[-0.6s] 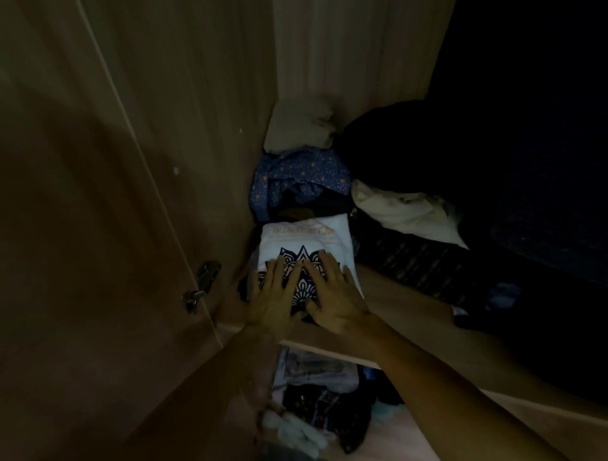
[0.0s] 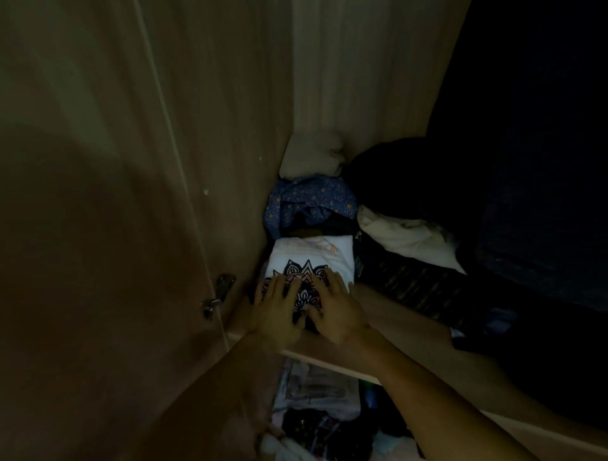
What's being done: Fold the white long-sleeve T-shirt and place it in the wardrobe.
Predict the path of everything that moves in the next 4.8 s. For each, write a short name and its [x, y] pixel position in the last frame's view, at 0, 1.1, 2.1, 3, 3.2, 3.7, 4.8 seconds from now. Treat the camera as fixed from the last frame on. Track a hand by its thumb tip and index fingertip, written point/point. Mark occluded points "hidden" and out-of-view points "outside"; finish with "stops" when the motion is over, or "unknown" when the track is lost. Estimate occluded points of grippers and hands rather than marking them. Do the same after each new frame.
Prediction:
left wooden wardrobe door: [100, 257] [100, 257] [144, 297] [291, 221] [291, 219] [300, 193] [299, 230]

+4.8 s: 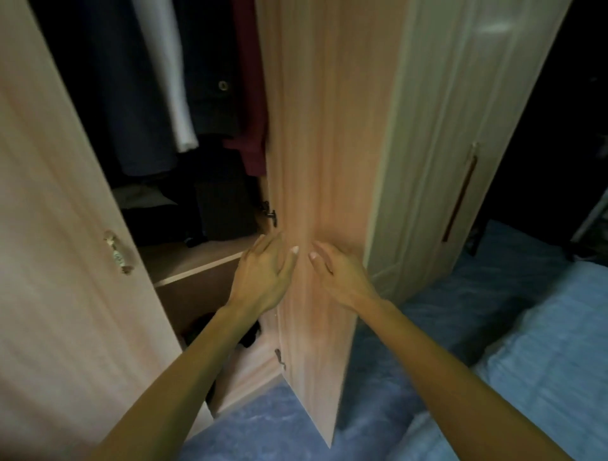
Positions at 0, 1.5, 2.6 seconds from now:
right wooden wardrobe door: [325, 190] [220, 166] [196, 157]
left hand: [294, 250]/[283, 233] [161, 233]/[155, 229] [59, 231]/[60, 223]
right hand: [314, 254]/[313, 242] [179, 255]/[197, 219] [106, 214]/[131, 188]

